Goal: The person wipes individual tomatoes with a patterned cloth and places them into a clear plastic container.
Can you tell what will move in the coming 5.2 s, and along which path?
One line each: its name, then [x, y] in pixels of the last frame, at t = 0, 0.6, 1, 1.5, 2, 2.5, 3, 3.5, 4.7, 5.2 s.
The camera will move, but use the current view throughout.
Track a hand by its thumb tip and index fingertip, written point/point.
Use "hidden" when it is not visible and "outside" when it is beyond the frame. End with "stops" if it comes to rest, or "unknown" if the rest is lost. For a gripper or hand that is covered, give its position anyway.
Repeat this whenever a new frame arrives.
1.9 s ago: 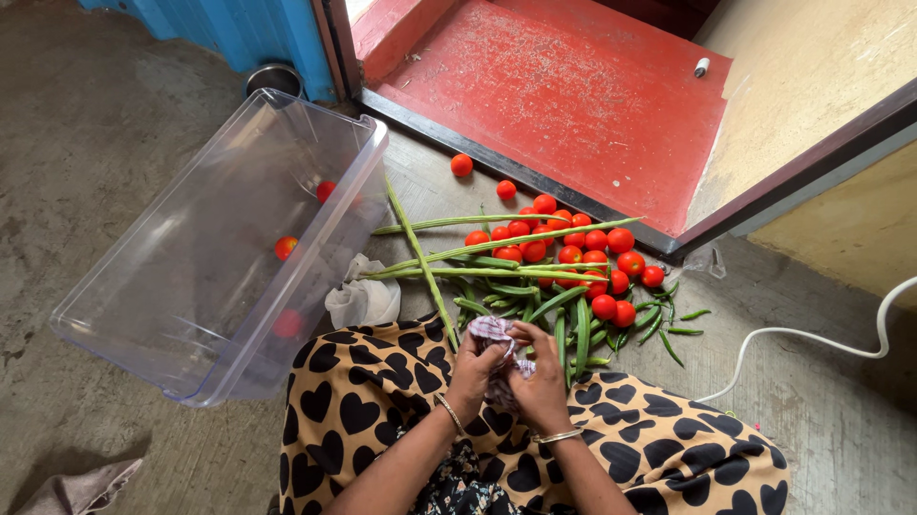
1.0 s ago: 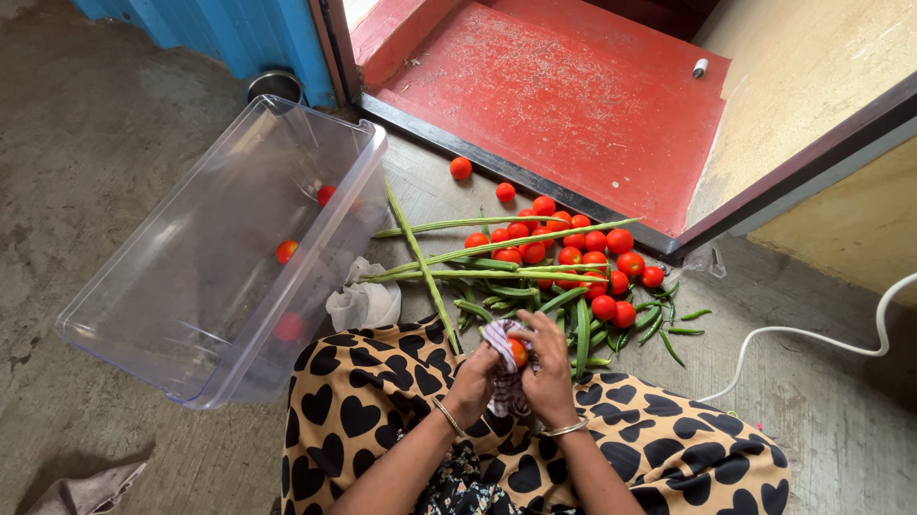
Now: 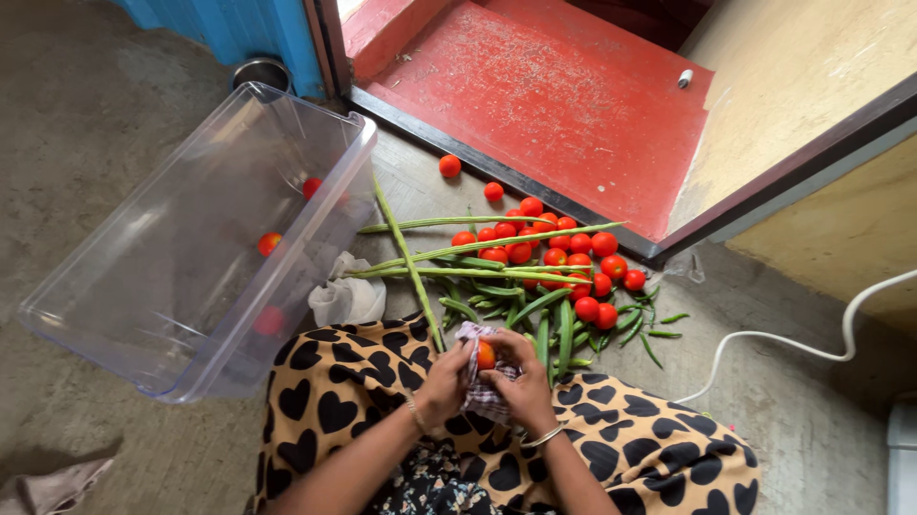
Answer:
purple and white checked cloth: [483, 375] [481, 368] [476, 379] [478, 358] [478, 375] [471, 353] [467, 357] [478, 370] [474, 363] [481, 391]
red tomato: [484, 355] [488, 339] [472, 359] [472, 356] [472, 354] [468, 365] [478, 357] [481, 344] hidden [505, 349]
left hand: [466, 346]/[481, 345] [472, 342]/[488, 340] [462, 336]/[477, 339] [485, 343]/[482, 329] [453, 337]/[473, 341] [458, 337]/[464, 325] [472, 337]/[474, 332] [464, 332]/[488, 344] [486, 353]/[484, 354] [483, 351]/[478, 354]
right hand: [476, 378]/[488, 337] [483, 364]/[491, 328] [465, 380]/[471, 342] [484, 365]/[484, 329] [473, 370]/[474, 334] [465, 389]/[465, 349] [479, 376]/[483, 339] [489, 367]/[483, 328] [474, 380]/[473, 330] [489, 354]/[500, 334]

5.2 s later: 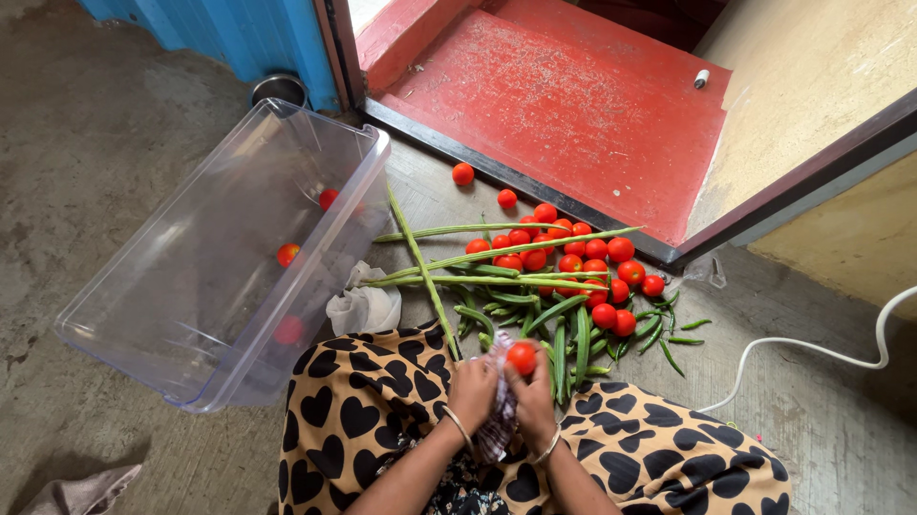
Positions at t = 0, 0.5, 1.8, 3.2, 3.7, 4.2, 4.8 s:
purple and white checked cloth: [497, 401] [500, 402] [507, 362] [519, 392] [520, 384] [525, 381] [495, 370]
red tomato: [521, 358] [484, 347] [506, 356] [517, 368] [510, 363] [518, 373] hidden
left hand: [498, 360]/[494, 362] [496, 345]/[491, 330] [513, 372]/[509, 343] [516, 382]/[514, 357] [512, 380]/[511, 352] [522, 392]/[523, 357] [565, 419]/[580, 389]
right hand: [505, 363]/[515, 343] [518, 370]/[516, 353] [524, 354]/[517, 337] [538, 347]/[518, 348] [527, 353]/[516, 347] [540, 349]/[524, 348] [547, 337]/[534, 336]

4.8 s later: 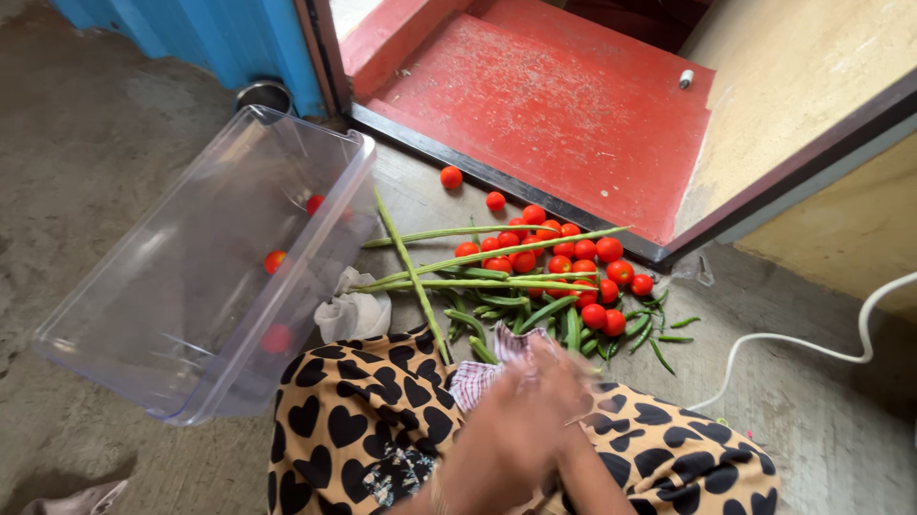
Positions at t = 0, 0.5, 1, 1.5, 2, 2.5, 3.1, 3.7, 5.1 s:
purple and white checked cloth: [487, 372] [488, 377] [521, 357] [515, 381] [509, 388] [500, 379] [497, 379] [507, 372] [507, 353]
red tomato: hidden hidden [528, 361] [529, 373] [530, 385] [513, 366] [516, 392] hidden hidden
left hand: [554, 418]/[568, 387] [662, 476]/[713, 445] [508, 388]/[513, 384] [531, 388]/[525, 368] [540, 403]/[533, 367] [518, 370]/[510, 349] [529, 407]/[519, 354] [511, 381]/[508, 357] [502, 381]/[497, 354]
right hand: [537, 337]/[525, 336] [508, 353]/[514, 330] [544, 341]/[532, 339] [551, 341]/[543, 331] [555, 331]/[557, 330] [541, 345]/[515, 334] [540, 353]/[542, 333] [521, 350]/[510, 340] [520, 363]/[496, 357]

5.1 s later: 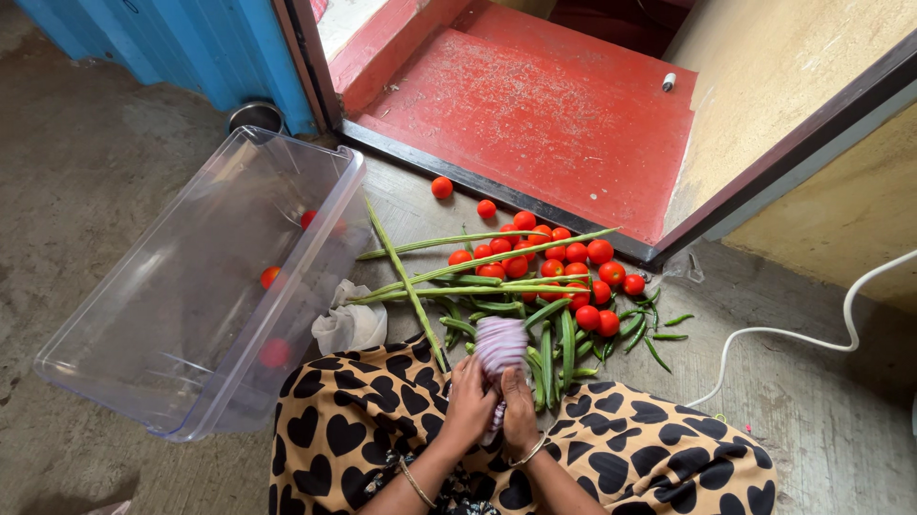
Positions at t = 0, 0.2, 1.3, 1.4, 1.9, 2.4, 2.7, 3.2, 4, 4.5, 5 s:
purple and white checked cloth: [500, 358] [490, 373] [485, 380] [484, 391] [508, 390] [511, 373] [552, 371] [638, 372] [624, 367] [506, 365] [540, 375]
red tomato: hidden hidden hidden [503, 382] [483, 375] [209, 282] [246, 308] [348, 246] stops
left hand: [496, 385]/[491, 359] [502, 396]/[493, 378] [490, 366]/[506, 365] [508, 375]/[503, 353] [497, 370]/[494, 358] [227, 287]/[212, 265] [245, 308]/[247, 302] [375, 240]/[390, 229] [597, 328]/[596, 314] [490, 364]/[510, 384] [538, 390]/[523, 342]
right hand: [512, 366]/[489, 362] [500, 367]/[494, 360] [500, 364]/[494, 374] [515, 355]/[501, 368] [525, 351]/[514, 361] [543, 330]/[540, 329] [639, 319]/[624, 317] [791, 352]/[775, 342] [692, 333]/[686, 322] [527, 361]/[519, 347] [541, 356]/[521, 348]

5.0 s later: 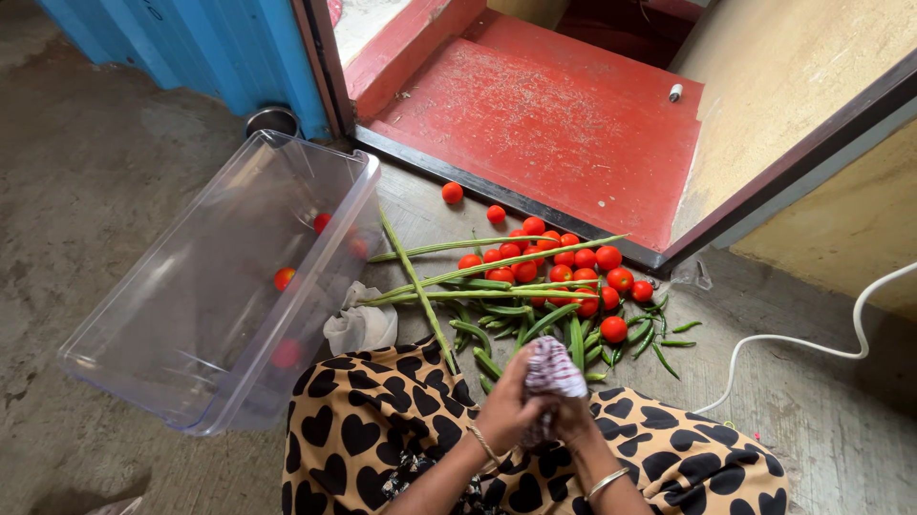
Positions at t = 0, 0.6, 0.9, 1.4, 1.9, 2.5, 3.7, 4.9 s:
purple and white checked cloth: [550, 379] [528, 377] [495, 366] [518, 373] [501, 402] [506, 381] [488, 367] [490, 361]
red tomato: hidden hidden hidden [499, 367] [488, 373] [519, 353] [496, 380] [497, 377]
left hand: [548, 394]/[533, 346] [531, 387]/[516, 347] [476, 350]/[482, 353] [516, 370]/[507, 350] [463, 346]/[480, 363] [499, 366]/[492, 327] [473, 352]/[487, 344] [484, 364]/[487, 346]
right hand: [551, 360]/[531, 352] [531, 365]/[516, 359] [498, 369]/[506, 352] [543, 346]/[539, 344] [496, 373]/[493, 354] [522, 369]/[530, 338] [494, 393]/[492, 356] [494, 391]/[495, 351]

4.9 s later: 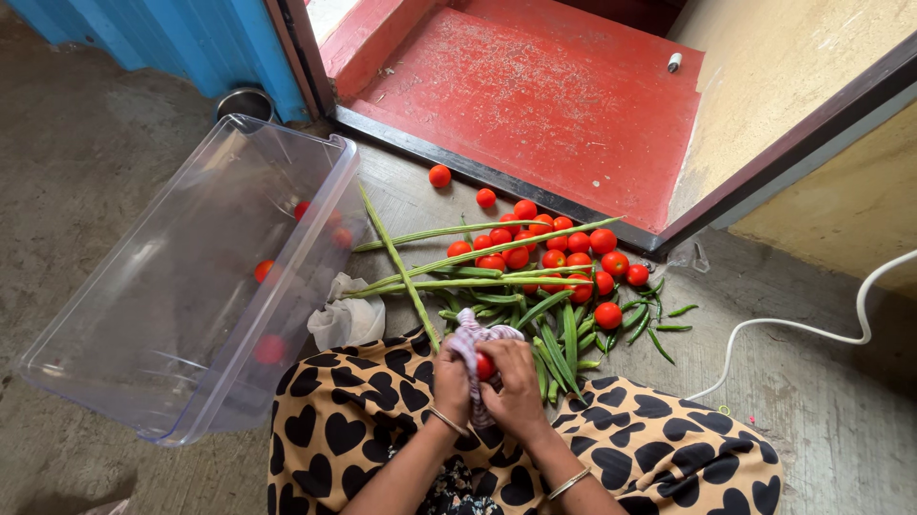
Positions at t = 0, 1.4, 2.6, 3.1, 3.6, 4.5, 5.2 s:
purple and white checked cloth: [477, 351] [485, 380] [484, 381] [484, 385] [469, 341] [484, 379] [471, 358]
left hand: [472, 353]/[473, 334] [461, 350]/[465, 332] [472, 351]/[482, 338] [475, 357]/[480, 343] [475, 352]/[474, 341] [467, 342]/[470, 333] [462, 347]/[452, 322]

